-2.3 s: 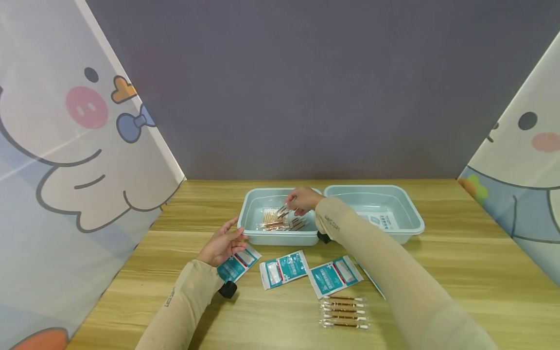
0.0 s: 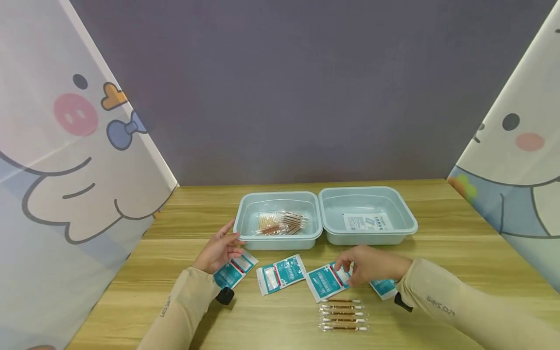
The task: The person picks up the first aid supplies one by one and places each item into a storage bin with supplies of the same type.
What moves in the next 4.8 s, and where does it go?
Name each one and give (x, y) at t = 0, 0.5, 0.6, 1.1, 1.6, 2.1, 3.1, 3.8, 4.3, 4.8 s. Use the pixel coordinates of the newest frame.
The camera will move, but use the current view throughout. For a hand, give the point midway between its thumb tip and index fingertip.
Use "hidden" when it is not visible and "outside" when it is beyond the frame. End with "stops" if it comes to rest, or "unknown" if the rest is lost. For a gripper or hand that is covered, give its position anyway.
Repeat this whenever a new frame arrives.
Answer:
clear pack of brown cotton swabs: (343, 315) (343, 315) (343, 315) (342, 314) (343, 316) (340, 307) (323, 254) (305, 232) (301, 224) (294, 213)
right hand: (346, 288) (348, 312) (348, 314) (347, 321) (353, 318) (351, 312) (334, 260) (316, 235) (310, 224) (302, 213)

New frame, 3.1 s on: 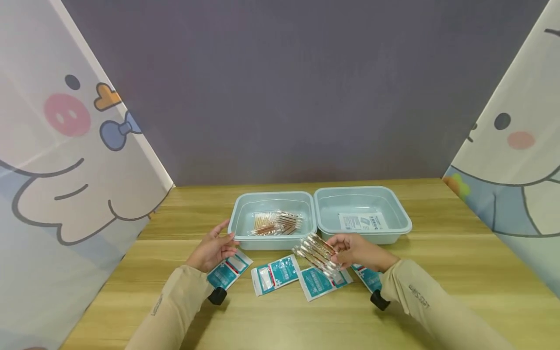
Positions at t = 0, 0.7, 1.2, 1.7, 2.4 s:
clear pack of brown cotton swabs: (317, 254) (299, 232) (296, 224) (288, 213) (260, 197)
right hand: (328, 260) (310, 235) (304, 225) (296, 213) (266, 198)

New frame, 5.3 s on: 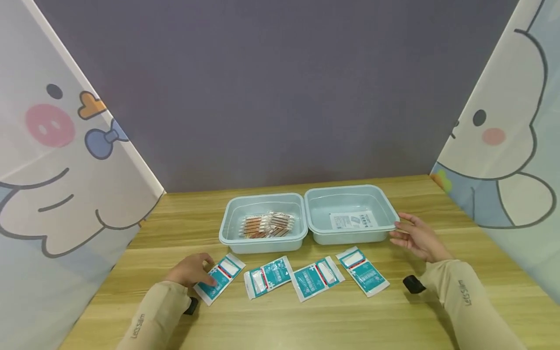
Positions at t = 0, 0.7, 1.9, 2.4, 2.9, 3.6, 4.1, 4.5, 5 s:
teal and white dressing packet: (220, 278) (217, 274) (282, 219) (305, 206) (314, 200) (328, 202) (333, 192) (339, 196) (353, 221)
left hand: (208, 281) (204, 280) (270, 223) (295, 213) (304, 206) (320, 204) (325, 199) (330, 201) (331, 204)

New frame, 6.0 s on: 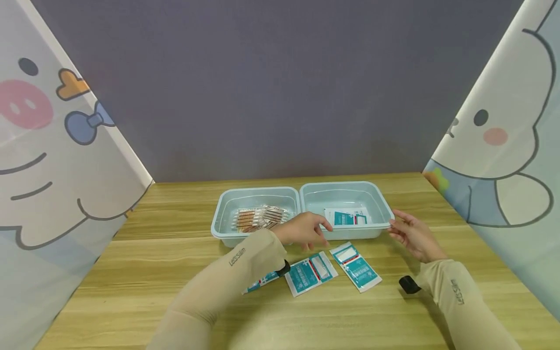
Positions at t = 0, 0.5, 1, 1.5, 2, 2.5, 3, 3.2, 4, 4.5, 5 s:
teal and white dressing packet: (311, 273) (311, 273) (311, 273) (311, 273) (313, 274) (315, 274) (320, 262) (322, 256) (323, 219) (320, 201) (322, 198)
left hand: (333, 244) (326, 259) (314, 268) (300, 276) (299, 284) (298, 281) (301, 272) (304, 266) (305, 233) (303, 213) (307, 208)

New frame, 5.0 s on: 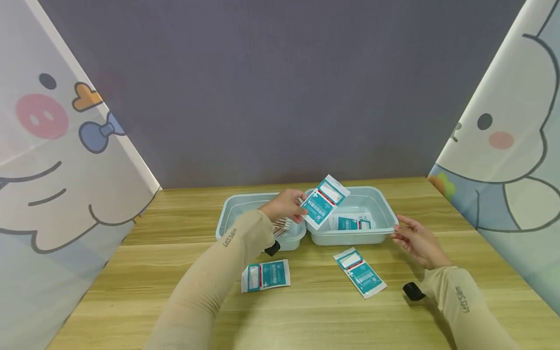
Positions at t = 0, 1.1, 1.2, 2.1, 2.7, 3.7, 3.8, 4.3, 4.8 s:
teal and white dressing packet: (324, 202) (332, 194) (333, 194) (341, 206) (331, 207) (333, 224) stops
left hand: (309, 212) (315, 201) (315, 200) (325, 205) (318, 205) (342, 212) (350, 218) (373, 261) (375, 281)

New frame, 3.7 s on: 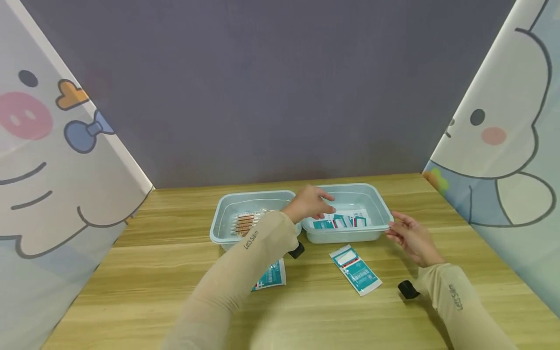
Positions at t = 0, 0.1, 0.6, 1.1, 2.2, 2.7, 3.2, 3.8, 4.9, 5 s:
teal and white dressing packet: (355, 269) (355, 269) (355, 269) (359, 274) (343, 279) (342, 236) (337, 186) (333, 178) (332, 192) (331, 193)
left hand: (338, 210) (346, 216) (369, 259) (371, 279) (337, 283) (328, 241) (325, 196) (321, 183) (322, 190) (322, 190)

